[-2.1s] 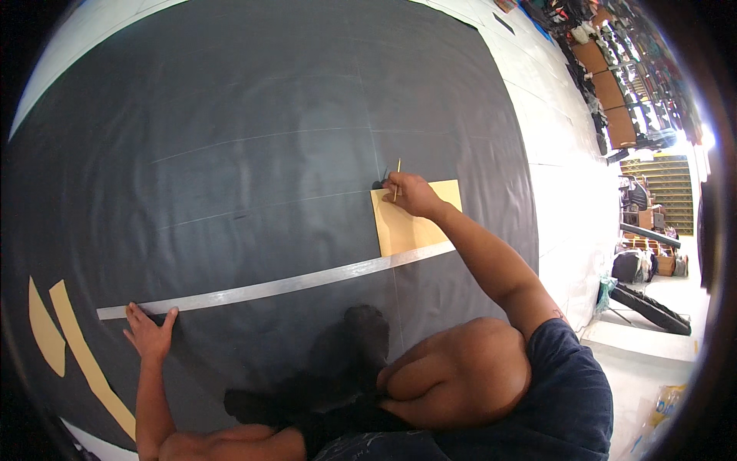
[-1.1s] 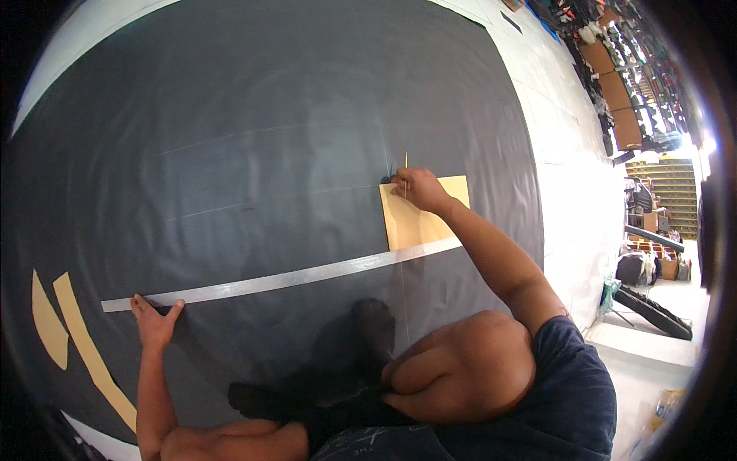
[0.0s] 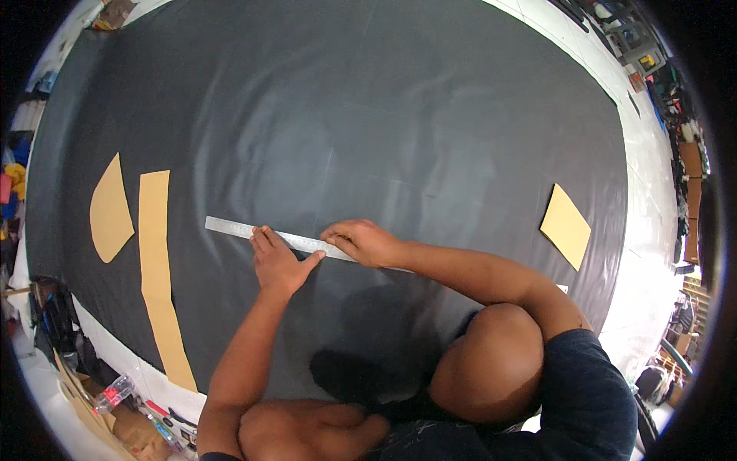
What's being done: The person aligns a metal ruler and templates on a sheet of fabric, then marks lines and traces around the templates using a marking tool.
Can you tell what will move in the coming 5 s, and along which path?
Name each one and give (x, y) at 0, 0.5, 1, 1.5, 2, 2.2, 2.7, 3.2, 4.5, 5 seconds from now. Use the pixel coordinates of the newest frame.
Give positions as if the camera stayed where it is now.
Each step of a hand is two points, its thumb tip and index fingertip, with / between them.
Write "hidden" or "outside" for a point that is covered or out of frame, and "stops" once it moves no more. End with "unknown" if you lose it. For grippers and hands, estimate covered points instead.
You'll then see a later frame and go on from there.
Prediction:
long metal ruler: (371, 258) (364, 257) (392, 260) (401, 263) (410, 265) (403, 265) (404, 267) (398, 263) (403, 313) (444, 318)
thin yellow marking tool: (332, 235) (327, 232) (457, 269) (526, 283) (483, 277) (400, 259) hidden hidden (589, 332) hidden
right hand: (331, 240)/(327, 236) (324, 239)/(318, 236) (451, 272)/(447, 265) (524, 280)/(521, 281) (480, 282)/(481, 274) (405, 274)/(400, 263) (484, 241)/(480, 235) (509, 306)/(510, 293) (591, 337)/(589, 329) (535, 219)/(555, 194)

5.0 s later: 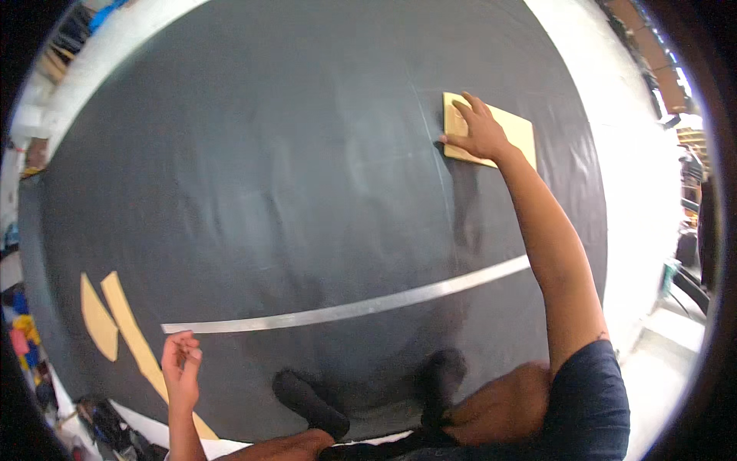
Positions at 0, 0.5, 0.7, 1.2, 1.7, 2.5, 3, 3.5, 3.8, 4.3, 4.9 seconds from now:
long metal ruler: (355, 309) (355, 309) (355, 309) (355, 309) (357, 294) (355, 296) (353, 304) (353, 303) (346, 306) (297, 314) (303, 313)
rectangular yellow template: (502, 129) (481, 159) (483, 174) (499, 210) (481, 235) (484, 235) (483, 244) (486, 244) (483, 241) (317, 276) (277, 302)
right hand: (442, 140)/(456, 101) (439, 146)/(451, 103) (445, 162)/(459, 120) (469, 172)/(485, 146) (439, 213)/(434, 191) (447, 216)/(441, 193) (449, 224)/(446, 205) (450, 224)/(446, 205) (452, 217)/(449, 196) (283, 247)/(282, 229) (245, 272)/(243, 255)

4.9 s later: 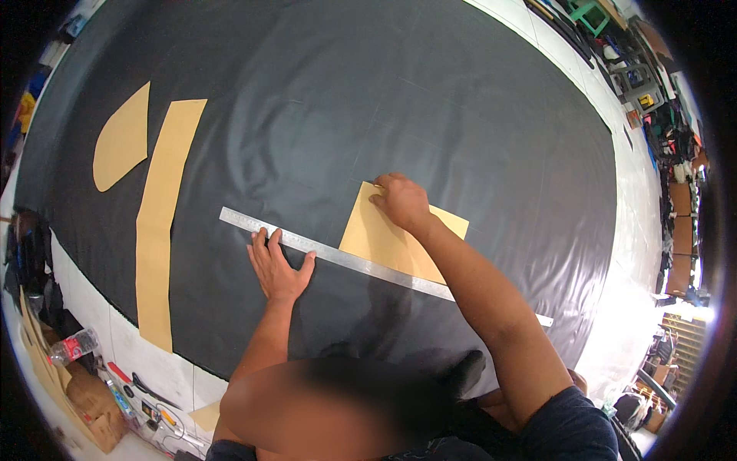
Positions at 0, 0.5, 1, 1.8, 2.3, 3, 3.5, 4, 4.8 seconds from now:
long metal ruler: (371, 269) (372, 271) (371, 273) (408, 284) (407, 285) (402, 287) (406, 286) (394, 280) (389, 280)
rectangular yellow template: (400, 239) (400, 238) (402, 237) (540, 286) (537, 291) (536, 292) (556, 276) stops
thin yellow marking tool: hidden hidden hidden hidden hidden hidden (544, 232) (357, 238) (424, 282)
left hand: (310, 254)/(276, 230) (308, 257)/(275, 232) (307, 257)/(276, 233) (307, 257)/(262, 223) (292, 252)/(252, 220) (293, 255)/(253, 222) (297, 256)/(255, 225) (317, 259)/(271, 234) (313, 261)/(270, 233)
right hand: (374, 199)/(378, 186) (372, 205)/(374, 189) (370, 204)/(372, 189) (526, 258)/(526, 246) (517, 264)/(519, 252) (514, 266)/(516, 254) (542, 232)/(545, 227) (353, 240)/(349, 233) (420, 283)/(420, 278)

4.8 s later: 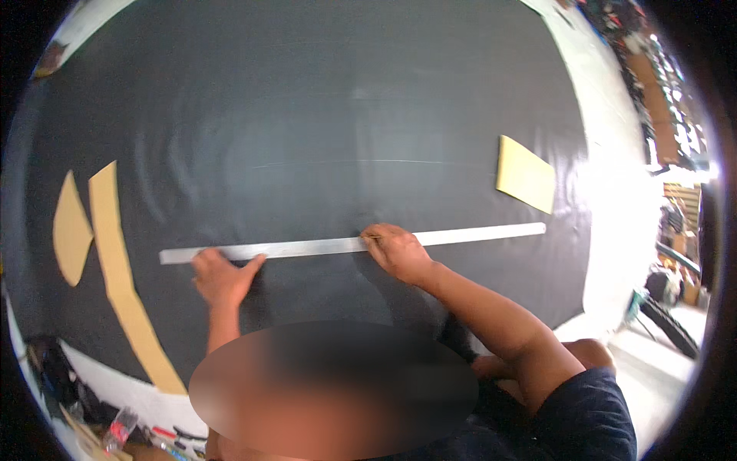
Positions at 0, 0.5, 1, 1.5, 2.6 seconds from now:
long metal ruler: (349, 244) (377, 243) (363, 243) (371, 243) (387, 249)
thin yellow marking tool: (372, 236) (500, 228) (451, 233) (298, 229) hidden
left hand: (258, 260)/(211, 252) (246, 258)/(203, 248) (247, 259)/(200, 249) (250, 259)/(202, 251) (220, 258)/(191, 250)
right hand: (367, 240)/(367, 234) (492, 224)/(491, 228) (447, 237)/(451, 231) (300, 245)/(299, 235) (486, 392)/(490, 397)

